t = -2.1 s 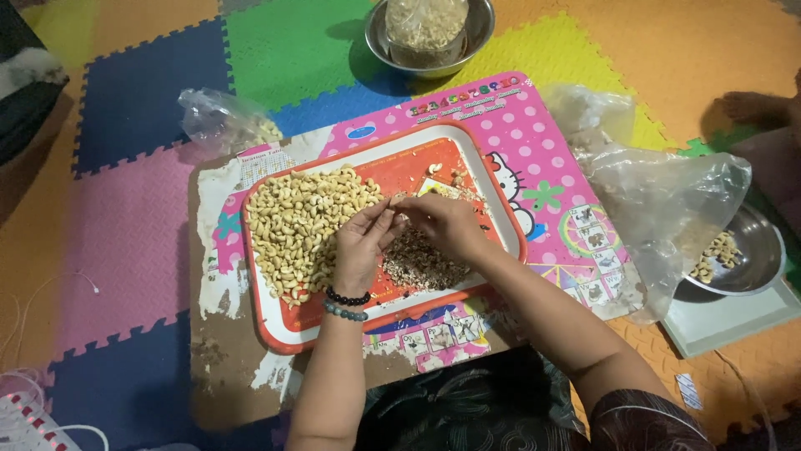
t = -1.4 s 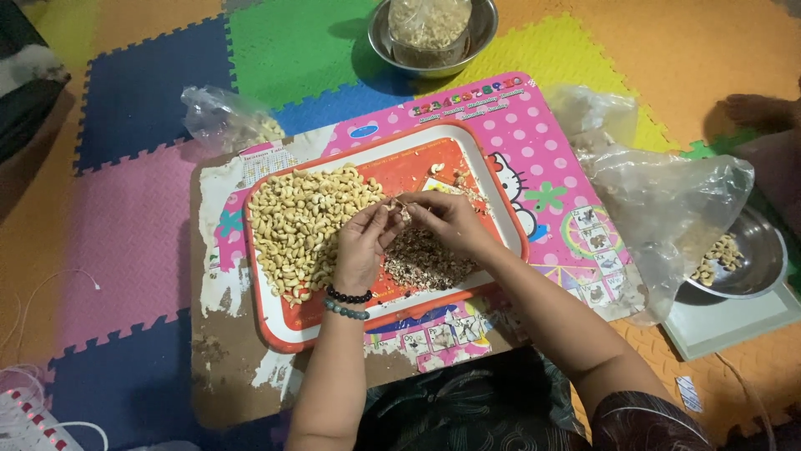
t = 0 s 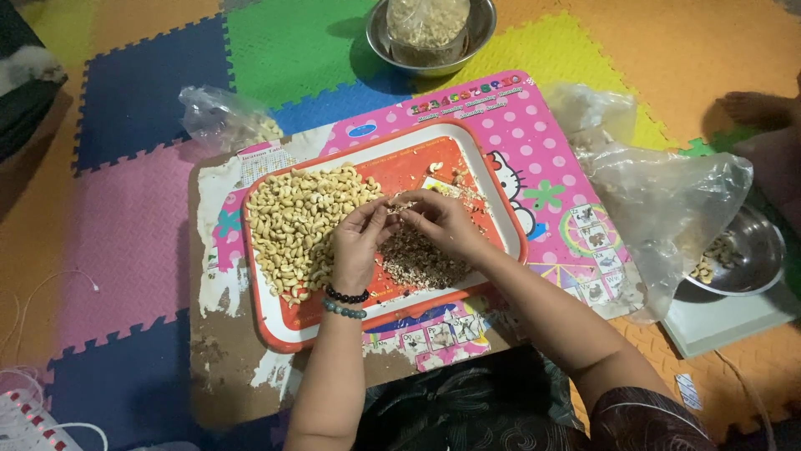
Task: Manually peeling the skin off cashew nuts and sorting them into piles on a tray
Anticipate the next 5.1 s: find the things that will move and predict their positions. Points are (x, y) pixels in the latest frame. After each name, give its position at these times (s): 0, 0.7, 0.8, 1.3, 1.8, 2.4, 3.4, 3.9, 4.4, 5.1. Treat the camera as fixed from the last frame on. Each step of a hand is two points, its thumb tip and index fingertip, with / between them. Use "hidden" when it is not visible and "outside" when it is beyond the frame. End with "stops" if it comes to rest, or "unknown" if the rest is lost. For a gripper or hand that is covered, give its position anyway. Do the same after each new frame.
left hand: (382, 209)/(384, 199) (393, 217)/(385, 202) (394, 216)/(387, 202) (395, 216)/(389, 211) (387, 214)/(385, 200) (386, 213)/(383, 200) (389, 214)/(388, 207) (391, 217)/(395, 212) (383, 212)/(389, 204) (388, 215)/(395, 211)

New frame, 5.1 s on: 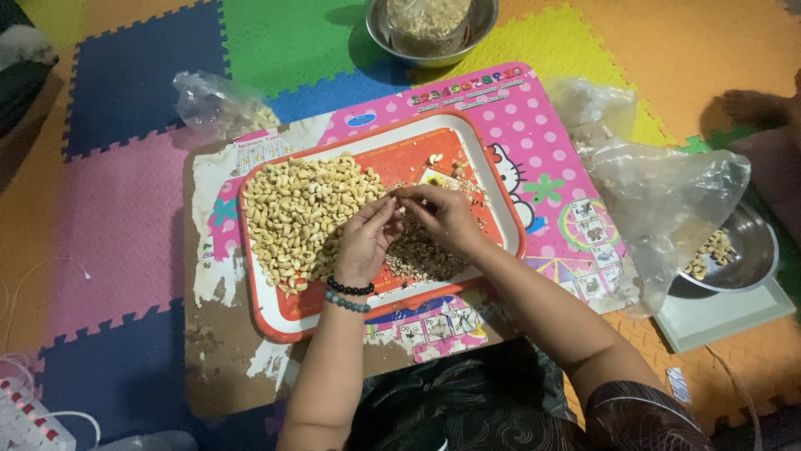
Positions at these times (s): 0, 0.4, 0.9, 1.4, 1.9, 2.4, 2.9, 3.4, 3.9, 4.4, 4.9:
small dark peeling knife: (408, 199) (408, 200) (408, 194) (408, 199) (413, 197) (451, 168) (449, 172) (449, 175) (447, 177) (446, 174) (453, 162)
left hand: (387, 204)/(394, 200) (384, 201)/(391, 201) (388, 202)/(387, 193) (392, 205)/(382, 194) (388, 203)/(379, 193) (400, 203)/(404, 194) (408, 202)/(405, 204) (396, 204)/(396, 200) (410, 208)/(404, 203) (402, 199)/(403, 192) (398, 204)/(398, 197)
right hand: (401, 200)/(395, 190) (399, 202)/(393, 189) (400, 197)/(398, 183) (401, 203)/(396, 186) (408, 200)/(396, 191) (444, 174)/(449, 138) (436, 178)/(440, 147) (435, 180)/(439, 150) (435, 181)/(438, 153) (431, 178)/(438, 157) (447, 164)/(449, 145)

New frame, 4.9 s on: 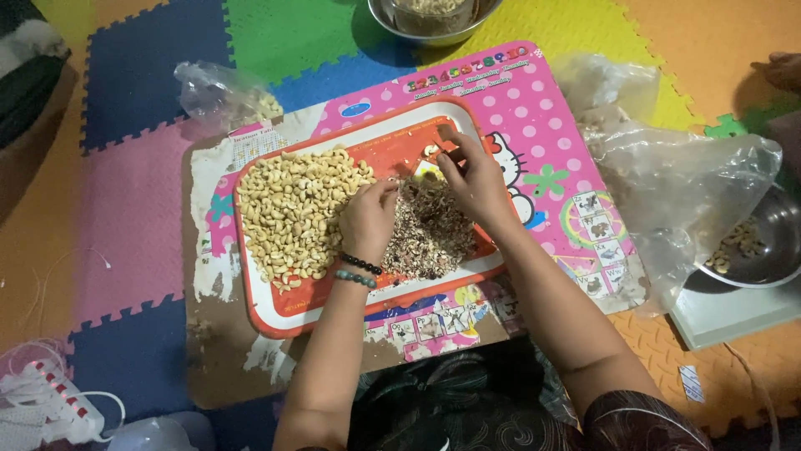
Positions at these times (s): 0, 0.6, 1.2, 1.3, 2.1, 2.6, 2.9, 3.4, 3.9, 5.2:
small dark peeling knife: (451, 154) (451, 150) (439, 179) (437, 181) (431, 180) (429, 182) (428, 182) (442, 163) (421, 186) (404, 197)
cashew nut: hidden hidden hidden hidden (408, 192) (403, 195) (402, 197) (401, 199) (395, 193) (379, 190)
left hand: (397, 197)/(398, 190) (405, 189)/(404, 181) (384, 207)/(387, 198) (386, 206)/(390, 197) (406, 201)/(405, 195) (395, 201)/(399, 199) (397, 201)/(399, 199) (402, 208)/(402, 198) (391, 199)/(392, 188) (377, 197)/(374, 184)
right hand: (443, 156)/(446, 135) (435, 157)/(433, 136) (434, 196)/(420, 160) (432, 198)/(421, 169) (410, 189)/(422, 161) (403, 198)/(413, 158) (402, 199)/(410, 156) (433, 177)/(434, 137) (396, 202)/(403, 156) (395, 202)/(386, 188)

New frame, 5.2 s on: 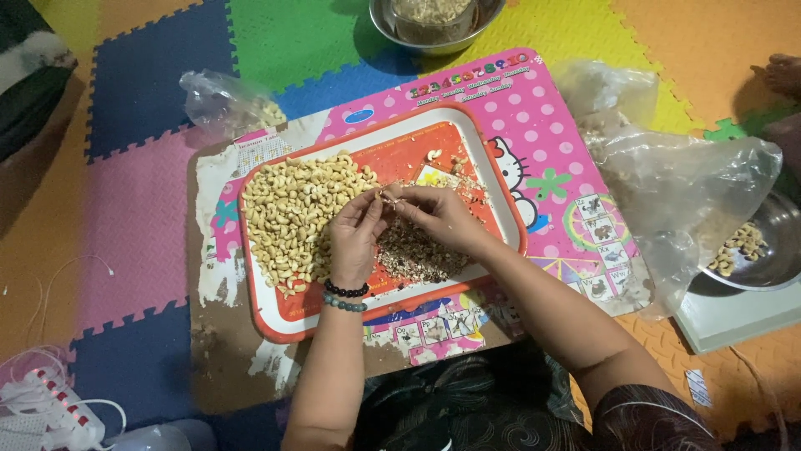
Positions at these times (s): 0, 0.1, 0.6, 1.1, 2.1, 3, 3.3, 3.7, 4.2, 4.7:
small dark peeling knife: (405, 202) (404, 201) (400, 204) (400, 203) (403, 199) (403, 198) (403, 198) (431, 177) (474, 148) (423, 181)
left hand: (379, 202)/(376, 189) (379, 201)/(373, 185) (384, 204)/(377, 188) (387, 206)/(380, 190) (384, 207)/(381, 193) (380, 204)/(377, 187) (377, 202)/(378, 187) (370, 200)/(377, 184) (308, 194)/(319, 172) (397, 206)/(396, 186)
right hand: (396, 207)/(387, 193) (395, 207)/(387, 193) (392, 210)/(384, 198) (391, 208)/(388, 204) (398, 205)/(389, 189) (397, 207)/(392, 194) (398, 208)/(391, 197) (414, 182)/(408, 174) (469, 155)/(465, 121) (410, 191)/(408, 154)

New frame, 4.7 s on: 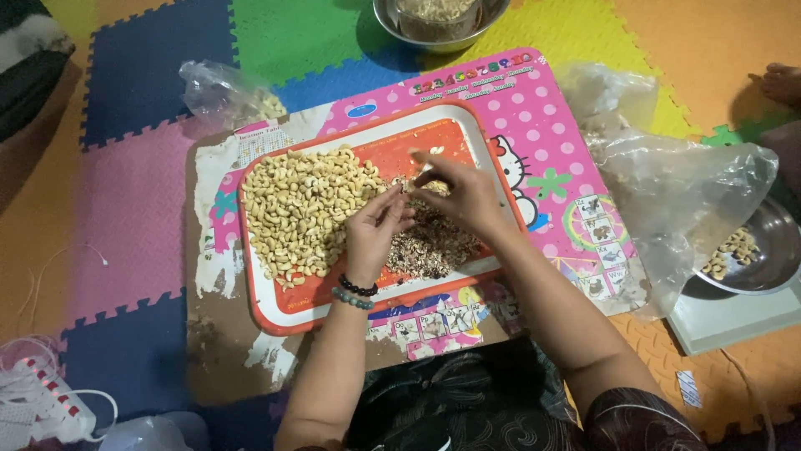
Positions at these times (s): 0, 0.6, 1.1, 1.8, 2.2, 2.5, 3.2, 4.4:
small dark peeling knife: (425, 179) (414, 194) (403, 195) (414, 190) (419, 185) (424, 182) (438, 172) (430, 180)
cashew nut: (405, 188) (383, 194) (384, 191) (382, 192) (382, 194) (384, 199) hidden hidden
left hand: (398, 203)/(397, 184) (377, 197)/(382, 185) (382, 201)/(385, 189) (378, 198)/(380, 184) (378, 199)/(380, 181) (382, 203)/(386, 183) (395, 203)/(391, 181) (388, 203)/(389, 190)
right hand: (412, 189)/(412, 151) (402, 201)/(393, 178) (401, 204)/(389, 185) (405, 195)/(396, 183) (409, 188)/(401, 173) (411, 185)/(405, 168) (437, 188)/(425, 152) (411, 193)/(418, 147)

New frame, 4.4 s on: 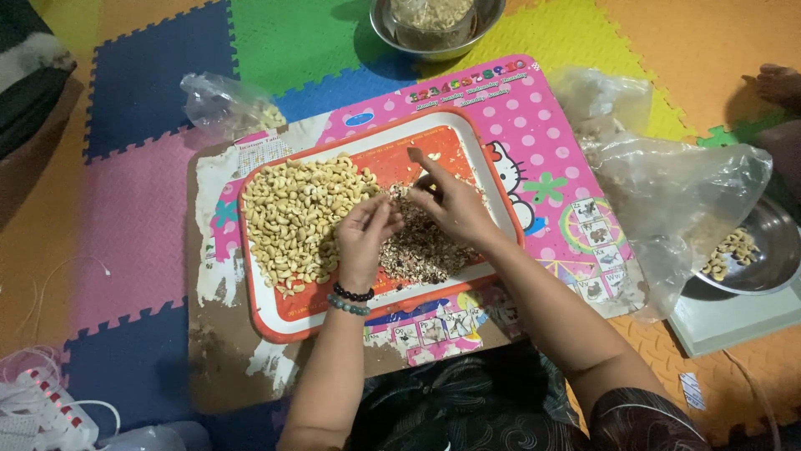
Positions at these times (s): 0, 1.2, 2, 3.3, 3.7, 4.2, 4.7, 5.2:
small dark peeling knife: (427, 183) (398, 206) stops
right hand: (408, 196)/(415, 151) (396, 213)/(386, 199) (399, 212)/(388, 199) (398, 212)/(390, 200) (399, 208)/(392, 201) (395, 207)/(389, 188) (397, 205)/(390, 189) (402, 201)/(394, 195)

